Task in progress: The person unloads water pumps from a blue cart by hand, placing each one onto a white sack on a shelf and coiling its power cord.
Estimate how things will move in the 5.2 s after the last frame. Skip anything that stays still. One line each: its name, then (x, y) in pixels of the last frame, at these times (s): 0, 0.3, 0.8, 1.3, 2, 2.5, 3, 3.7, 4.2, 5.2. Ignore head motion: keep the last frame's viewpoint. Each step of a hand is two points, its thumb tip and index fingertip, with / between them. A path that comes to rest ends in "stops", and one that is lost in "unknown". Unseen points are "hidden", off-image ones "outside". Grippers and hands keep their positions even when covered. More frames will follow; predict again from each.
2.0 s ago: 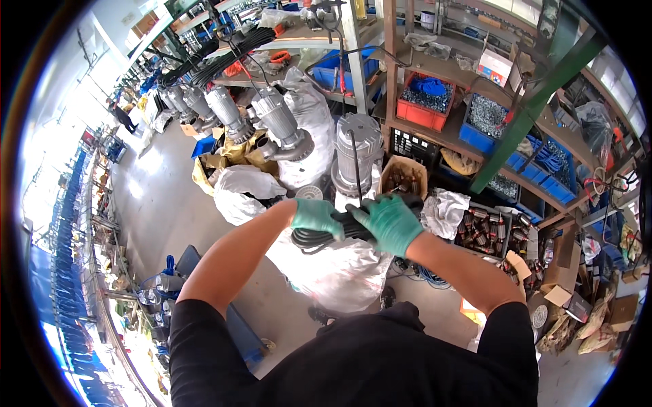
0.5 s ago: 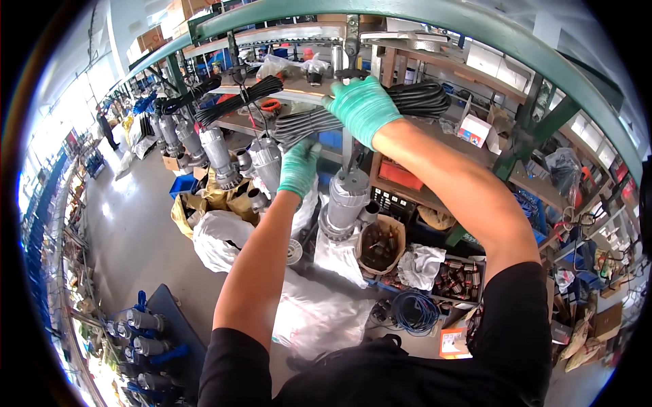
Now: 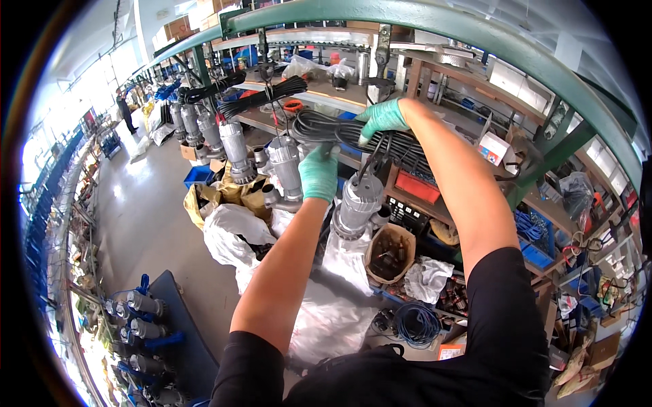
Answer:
coiled black power cord: (365, 137) (356, 145) (337, 144) (337, 144) (337, 144) (337, 144) (337, 144) hidden hidden hidden
blue platform cart: (171, 331) (171, 331) (171, 331) (171, 331) (171, 331) (171, 331) (171, 331) outside outside hidden
left hand: (334, 153)/(328, 149) (321, 209)/(316, 203) (262, 328)/(262, 324) (264, 324)/(261, 320) (254, 340)/(250, 333) (260, 359)/(255, 353) (254, 402)/(249, 399) outside outside outside
right hand: (363, 144)/(352, 128) (352, 143)/(354, 142) (256, 287)/(246, 280) (258, 359)/(252, 352) (269, 382)/(271, 371) (291, 394)/(294, 379) (295, 405)/(301, 385) (315, 353)/(323, 347) (362, 364)/(369, 360) (383, 379)/(389, 376)

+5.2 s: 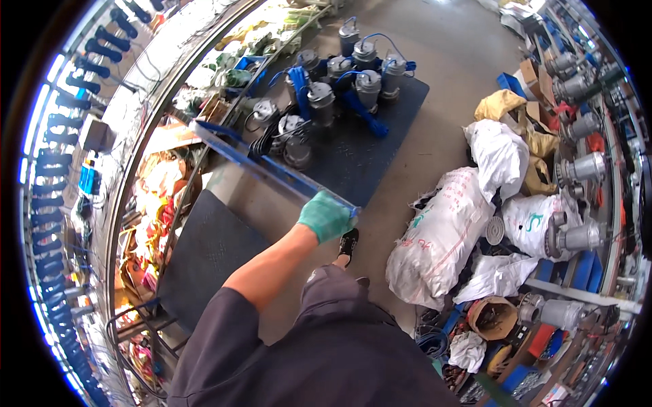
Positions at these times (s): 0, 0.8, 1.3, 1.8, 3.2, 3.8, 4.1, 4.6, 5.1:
blue platform cart: (336, 137) (305, 145) (290, 139) (295, 130) (318, 142) (369, 139) stops
gray water pump: (294, 139) (294, 139) (258, 150) (265, 150) (386, 141) (502, 352) (503, 398) outside outside
coiled black power cord: (265, 138) (265, 138) (265, 138) (265, 138) (364, 201) (458, 346) (480, 400) outside outside
left hand: (353, 220)/(336, 223) (296, 250)/(290, 241) (255, 218)/(252, 215) (250, 221)/(248, 218) (250, 209)/(244, 198) (440, 269)/(445, 285) (458, 316)/(458, 330) (485, 358)/(478, 371) (480, 392)/(485, 382)
right hand: (421, 357)/(420, 359) (422, 235)/(424, 234) (283, 159)/(284, 151) (277, 167)/(286, 169) (374, 202)/(378, 211) (490, 368)/(483, 366) (502, 401)/(493, 403) outside outside

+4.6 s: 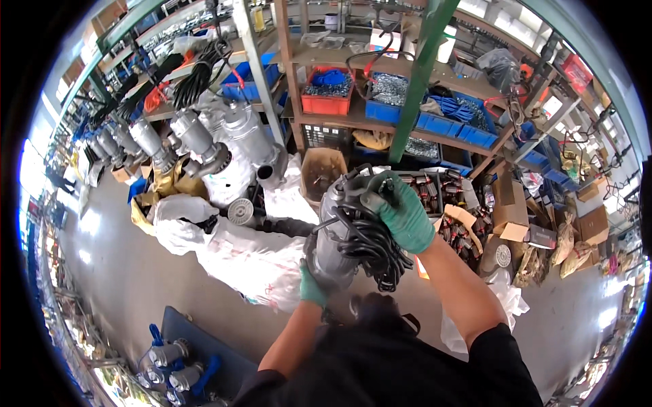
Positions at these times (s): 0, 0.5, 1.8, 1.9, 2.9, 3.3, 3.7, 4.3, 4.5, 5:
gray water pump: (338, 232) (368, 171) (357, 141) (356, 142) (359, 147) (357, 147) (353, 150) (342, 152) (340, 152) (339, 165)
coiled black power cord: (371, 239) (393, 157) (377, 106) (377, 106) (380, 96) (380, 97) (382, 101) (372, 90) (368, 88) (363, 109)
left hand: (309, 248)/(337, 237) (365, 220)/(358, 209) (334, 183)/(358, 184) (332, 184)/(358, 184) (332, 187)/(356, 187) (346, 189)/(356, 185) (328, 187)/(351, 186) (316, 189)/(344, 189) (313, 191)/(342, 189) (306, 208)/(323, 198)
right hand: (364, 200)/(366, 188) (388, 149)/(384, 127) (366, 101)/(363, 84) (367, 102)/(364, 85) (370, 106)/(371, 78) (370, 111)/(367, 80) (358, 111)/(356, 77) (350, 102)/(338, 86) (346, 102)/(336, 88) (353, 120)/(338, 112)

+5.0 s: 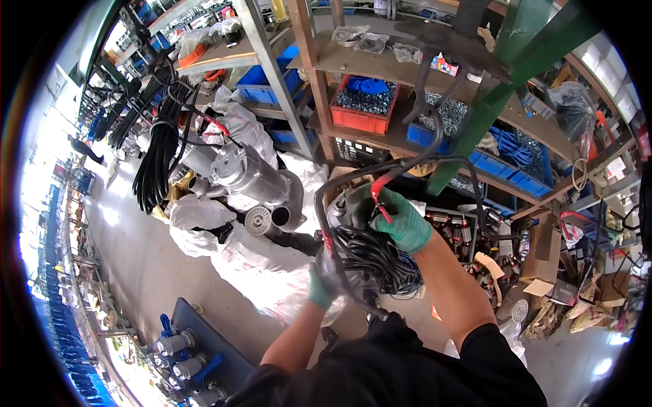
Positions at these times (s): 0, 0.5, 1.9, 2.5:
gray water pump: (351, 244) (377, 235) (385, 237) (385, 237)
coiled black power cord: (375, 258) (395, 250) (379, 234) (383, 228)
left hand: (315, 262)/(337, 251) (330, 210)/(336, 187) (384, 180)/(387, 174) (370, 180)/(376, 177)
right hand: (369, 226)/(352, 196) (393, 221)/(379, 193) (401, 262)/(408, 240) (388, 269)/(400, 226)

